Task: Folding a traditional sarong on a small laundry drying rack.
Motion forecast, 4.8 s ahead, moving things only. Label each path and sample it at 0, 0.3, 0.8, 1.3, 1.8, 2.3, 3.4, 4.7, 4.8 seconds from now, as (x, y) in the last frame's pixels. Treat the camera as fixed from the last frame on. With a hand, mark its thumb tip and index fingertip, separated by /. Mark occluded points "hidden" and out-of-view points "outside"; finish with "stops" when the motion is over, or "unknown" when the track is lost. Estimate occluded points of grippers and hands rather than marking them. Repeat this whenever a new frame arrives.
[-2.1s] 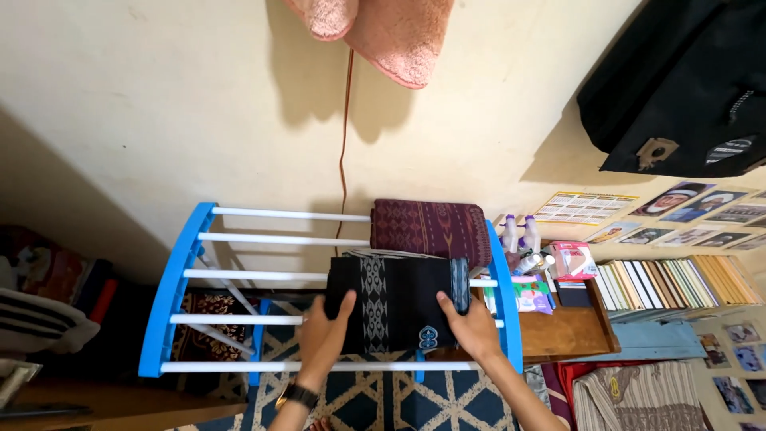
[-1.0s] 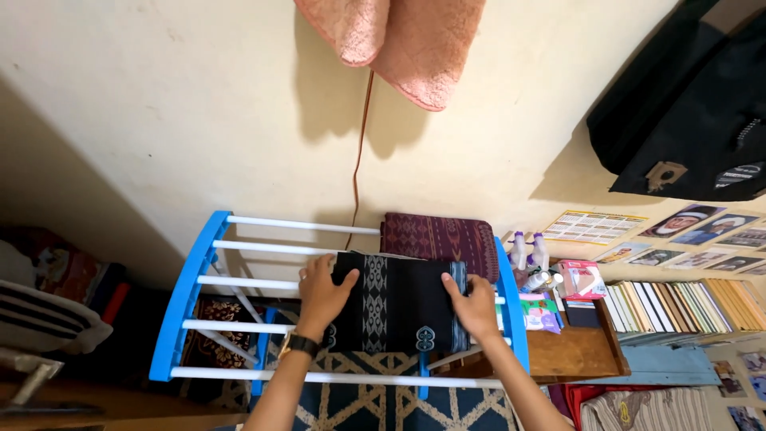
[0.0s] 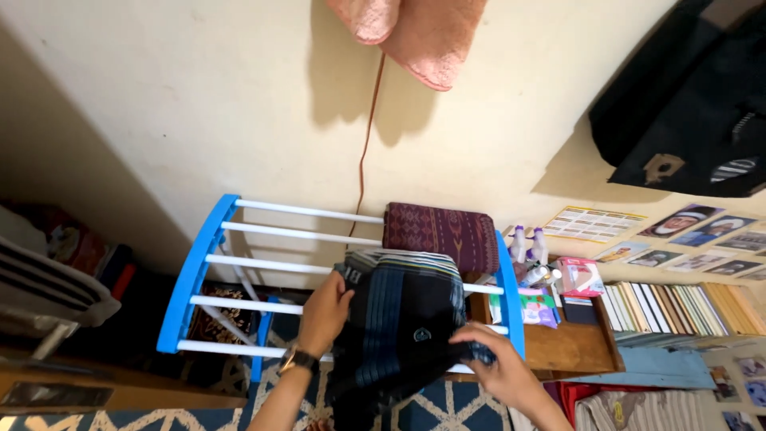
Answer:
black and blue patterned sarong: (399, 329) (400, 318) (398, 308) (397, 303) (429, 247) (444, 239) (431, 248) (430, 293) (427, 295)
left hand: (352, 290)/(339, 291) (337, 331)/(338, 321) (367, 360)/(343, 336) (348, 299)/(326, 305) (369, 225)/(366, 236) (415, 221)/(413, 200) (382, 212)/(374, 214) (398, 243)/(374, 241) (390, 235)/(374, 236)
right hand: (462, 364)/(453, 342) (454, 303)/(458, 292) (447, 267)/(449, 265) (439, 256)/(461, 256) (483, 215)/(500, 229) (485, 211)/(500, 223) (482, 215)/(488, 213) (473, 278)/(486, 274) (470, 253)/(488, 253)

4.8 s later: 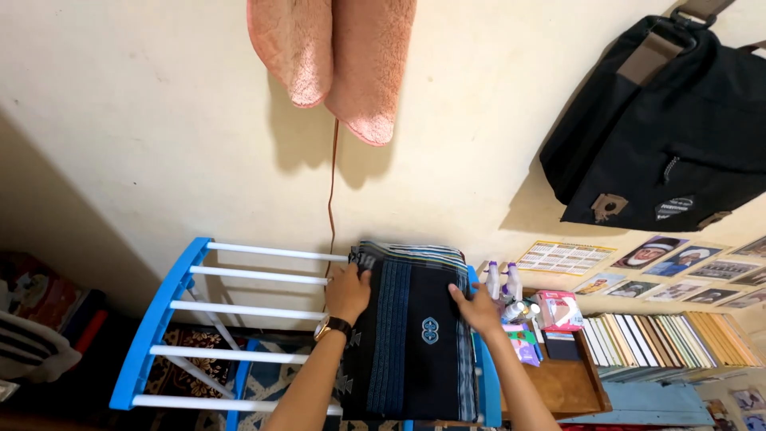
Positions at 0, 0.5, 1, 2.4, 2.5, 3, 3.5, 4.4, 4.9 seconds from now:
black and blue patterned sarong: (409, 333) (405, 335) (413, 323) (417, 317) (419, 322) (412, 334) (400, 318) (322, 360) (318, 344)
left hand: (369, 273)/(353, 274) (347, 283)/(341, 279) (349, 418)/(343, 391) (360, 334)/(342, 330) (363, 311)/(342, 312) (379, 282)/(370, 285) (357, 274)/(356, 260) (267, 430)/(265, 388) (264, 342)/(265, 319)
right hand: (452, 288)/(470, 286) (444, 276)/(473, 279) (376, 415)/(354, 378) (467, 296)/(483, 289) (465, 283)/(479, 283) (453, 278)/(458, 283) (455, 273)/(450, 266) (389, 399)/(387, 377) (363, 340)/(374, 335)

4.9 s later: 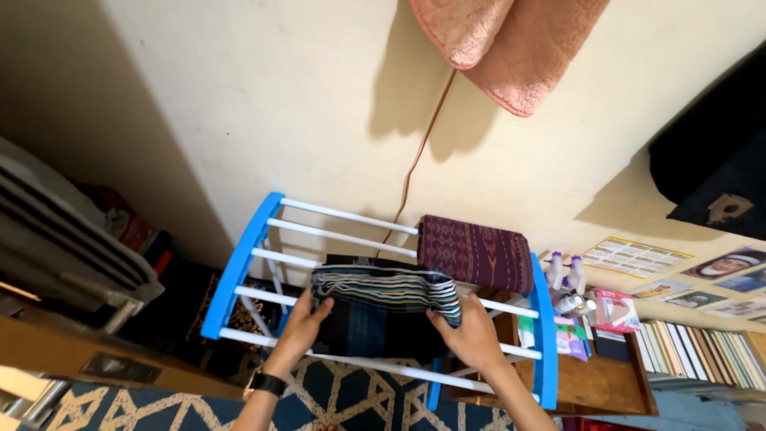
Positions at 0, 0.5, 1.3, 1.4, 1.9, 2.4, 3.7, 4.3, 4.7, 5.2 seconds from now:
black and blue patterned sarong: (383, 309) (383, 301) (398, 298) (416, 296) (437, 292) (419, 299) (448, 326) (676, 391) (625, 406) (531, 349)
left hand: (331, 300)/(330, 280) (333, 269)/(326, 270) (343, 268)/(322, 274) (355, 268)/(333, 272) (373, 274)/(386, 284) (382, 283)/(371, 245) (380, 324)/(384, 313) (420, 393)/(435, 321) (348, 337)/(352, 315) (344, 256)/(341, 235)
right hand: (431, 311)/(438, 308) (426, 290)/(435, 309) (443, 279)/(461, 277) (458, 270)/(475, 265) (371, 320)/(393, 272) (442, 304)/(455, 279) (485, 294)/(483, 280) (751, 288)/(765, 268) outside (751, 310)/(751, 300)

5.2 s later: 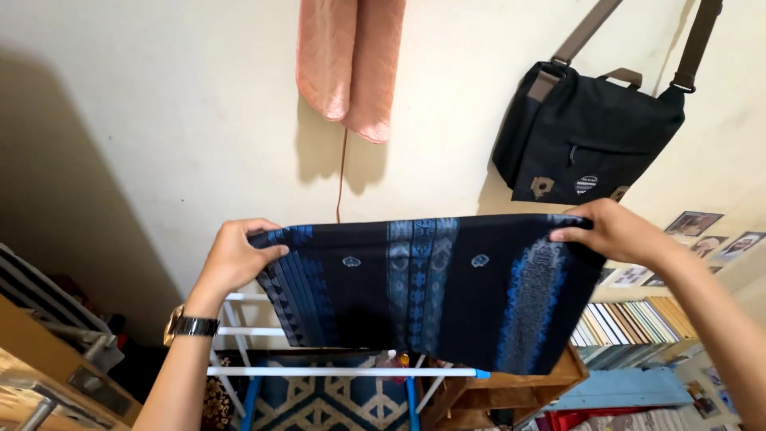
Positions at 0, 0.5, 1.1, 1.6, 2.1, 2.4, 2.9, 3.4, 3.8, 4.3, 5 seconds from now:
black and blue patterned sarong: (425, 291) (382, 309) (378, 345) (378, 342) (379, 341) (380, 335) (379, 341) (379, 338) (377, 327) (394, 333) (440, 329)
left hand: (285, 249)/(282, 236) (252, 372)/(265, 347) (264, 397)/(260, 375) (269, 363)/(254, 367) (275, 350)/(252, 344) (297, 292)/(278, 287) (274, 275)/(270, 278) (285, 295)/(266, 293) (280, 291)/(263, 294) (373, 273)/(352, 252) (463, 309)/(461, 295)
right hand: (548, 235)/(555, 233) (512, 362)/(497, 343) (481, 408)/(468, 379) (465, 281)/(474, 281) (379, 312)/(383, 291) (446, 287)/(465, 274) (465, 278)/(478, 284) (428, 283)/(437, 274) (356, 315)/(364, 288) (377, 314)/(374, 314) (468, 327)/(470, 319)

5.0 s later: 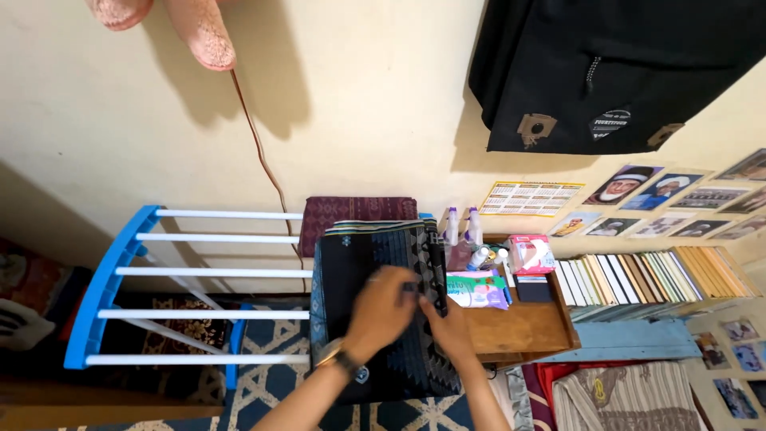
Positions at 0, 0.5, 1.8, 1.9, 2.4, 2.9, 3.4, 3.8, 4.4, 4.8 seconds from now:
black and blue patterned sarong: (383, 311) (386, 322) (353, 300) (356, 300) (357, 300) (356, 304) (347, 303) (349, 299) (349, 299) (358, 273)
left hand: (405, 294)/(404, 277) (336, 274)/(334, 280) (319, 244)/(325, 211) (318, 244)/(322, 219) (316, 238)/(315, 232) (320, 232)/(311, 230) (287, 253)/(286, 235) (269, 314)/(300, 284) (265, 347)/(303, 311) (290, 299)/(281, 301)
right hand: (424, 305)/(430, 292) (422, 271)/(445, 273) (405, 228)/(409, 239) (408, 227)/(412, 240) (419, 228)/(420, 242) (399, 225)/(421, 237) (398, 230)/(419, 214) (397, 269)/(392, 236) (432, 323)/(388, 298) (412, 299)/(411, 289)

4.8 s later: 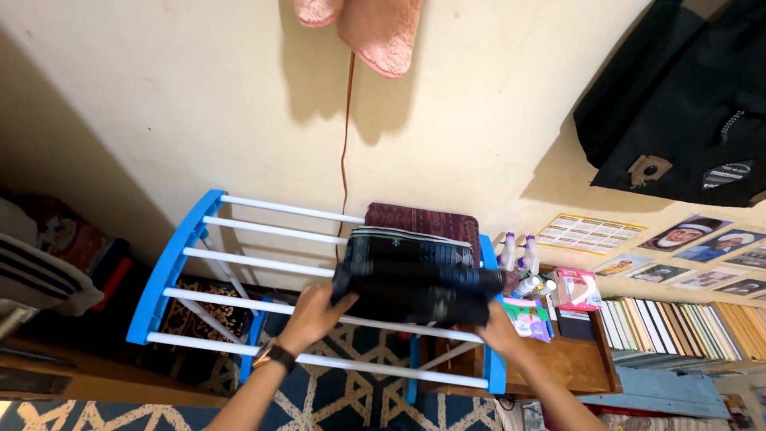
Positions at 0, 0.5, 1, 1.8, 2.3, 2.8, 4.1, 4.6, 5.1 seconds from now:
black and blue patterned sarong: (413, 280) (408, 280) (408, 316) (403, 329) (410, 329) (429, 263) (407, 296) (408, 295) (404, 287)
left hand: (350, 300)/(337, 300) (354, 278)/(342, 266) (328, 353)/(348, 328) (358, 279)/(340, 274) (374, 278)/(369, 269) (379, 244)/(377, 216) (362, 286)/(347, 281) (363, 275)/(338, 278) (375, 269)/(374, 266)
right hand: (462, 313)/(459, 302) (444, 295)/(456, 287) (457, 371)/(467, 341) (452, 284)/(475, 286) (468, 268)/(457, 276) (486, 259)/(508, 236) (449, 291)/(455, 307) (447, 284)/(473, 300) (448, 279)/(476, 274)

